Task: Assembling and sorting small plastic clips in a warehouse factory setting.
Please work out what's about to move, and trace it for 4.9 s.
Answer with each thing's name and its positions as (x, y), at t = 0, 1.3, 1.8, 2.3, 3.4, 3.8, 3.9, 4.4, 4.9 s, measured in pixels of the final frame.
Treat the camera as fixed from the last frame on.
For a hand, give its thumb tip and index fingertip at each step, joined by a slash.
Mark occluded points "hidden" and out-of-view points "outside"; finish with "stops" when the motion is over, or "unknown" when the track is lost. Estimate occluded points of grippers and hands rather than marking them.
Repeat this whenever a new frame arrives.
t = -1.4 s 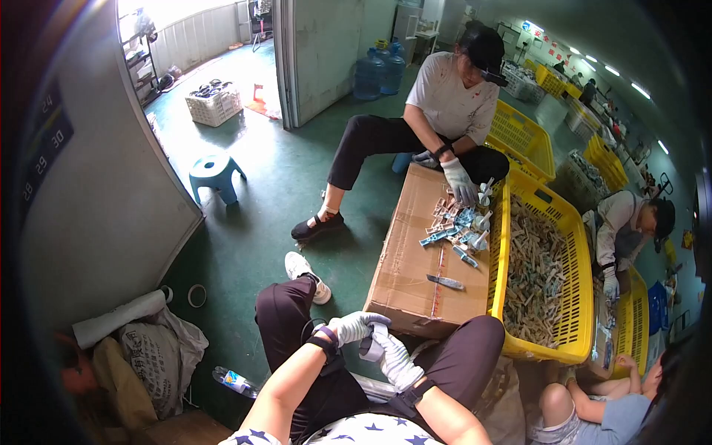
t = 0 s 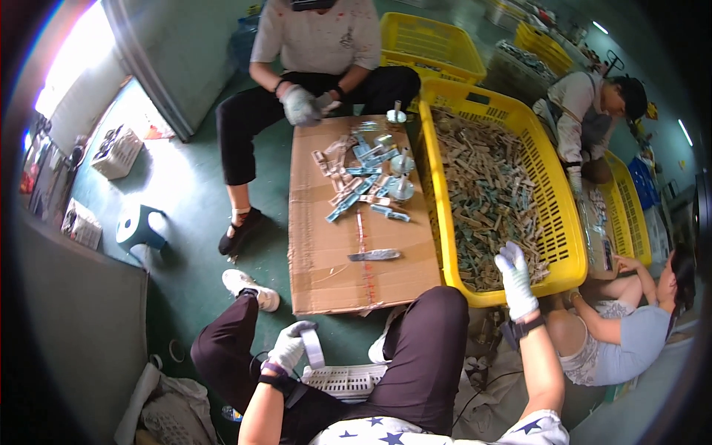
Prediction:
roll of white tape: (313, 347) (311, 349) (310, 354) (297, 369) (325, 347) (318, 347) (317, 348) (311, 349) (308, 352)
handful of beige and blue plastic clips: hidden hidden hidden (444, 244) (368, 179) (364, 188) stops
right hand: (502, 258)/(510, 243) (445, 281)/(446, 267) (437, 260)/(431, 265) (471, 236)/(469, 234) (363, 198)/(365, 180) (471, 201)/(471, 196) (482, 215)/(484, 208) (455, 252)/(438, 260) (427, 242)/(447, 228)

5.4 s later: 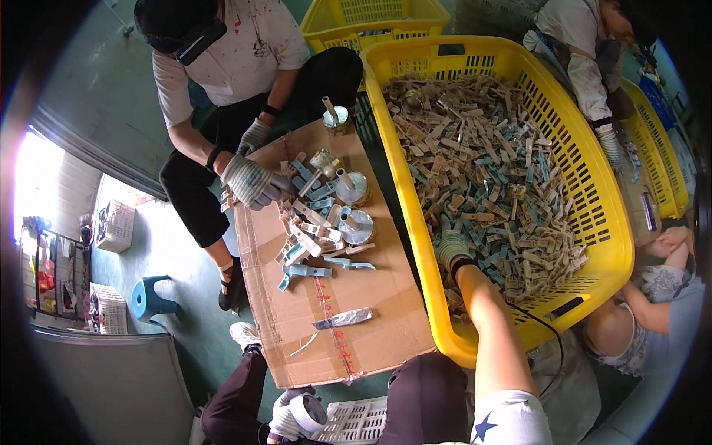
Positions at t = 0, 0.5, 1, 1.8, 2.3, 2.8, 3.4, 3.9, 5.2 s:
roll of white tape: (308, 413) (303, 417) (320, 408) (333, 399) (331, 401) (325, 399) (319, 398) stops
handful of beige and blue plastic clips: (447, 224) (432, 223) (506, 178) (307, 196) (306, 205) (306, 205) hidden hidden hidden
left hand: (301, 398)/(305, 392) (306, 400)/(311, 394) (317, 396)/(315, 390) (328, 390)/(328, 380) (328, 391)/(326, 380) (320, 392)/(319, 380) (318, 387)/(314, 377) stops
right hand: (439, 251)/(446, 219) (440, 220)/(460, 212) (499, 174)/(500, 169) (296, 206)/(300, 193) (309, 245)/(309, 210) (323, 379)/(320, 348) (333, 392)/(320, 367) stops

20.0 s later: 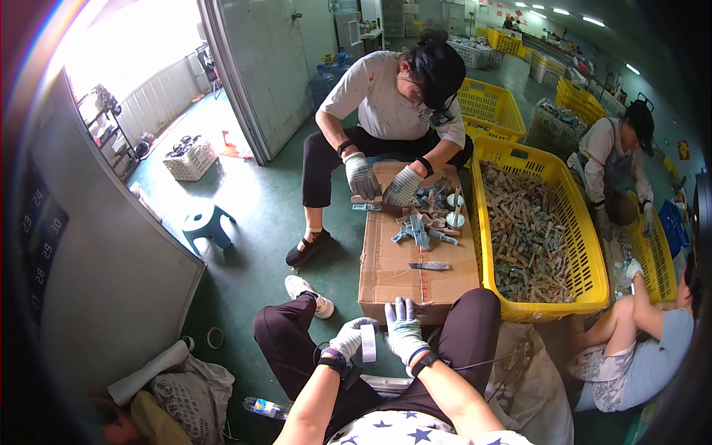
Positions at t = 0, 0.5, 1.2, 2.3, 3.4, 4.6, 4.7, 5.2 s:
small knife with taped handle: (429, 266) (429, 266) (429, 266) (419, 269) (415, 294) (387, 306) (386, 306) (381, 309)
right hand: (389, 335)/(391, 305) (391, 331)/(390, 305) (393, 329)/(391, 306) (428, 271)/(428, 267) (420, 298)/(421, 294) (392, 309)/(390, 302) (389, 309)/(390, 304) (382, 312)/(387, 310)

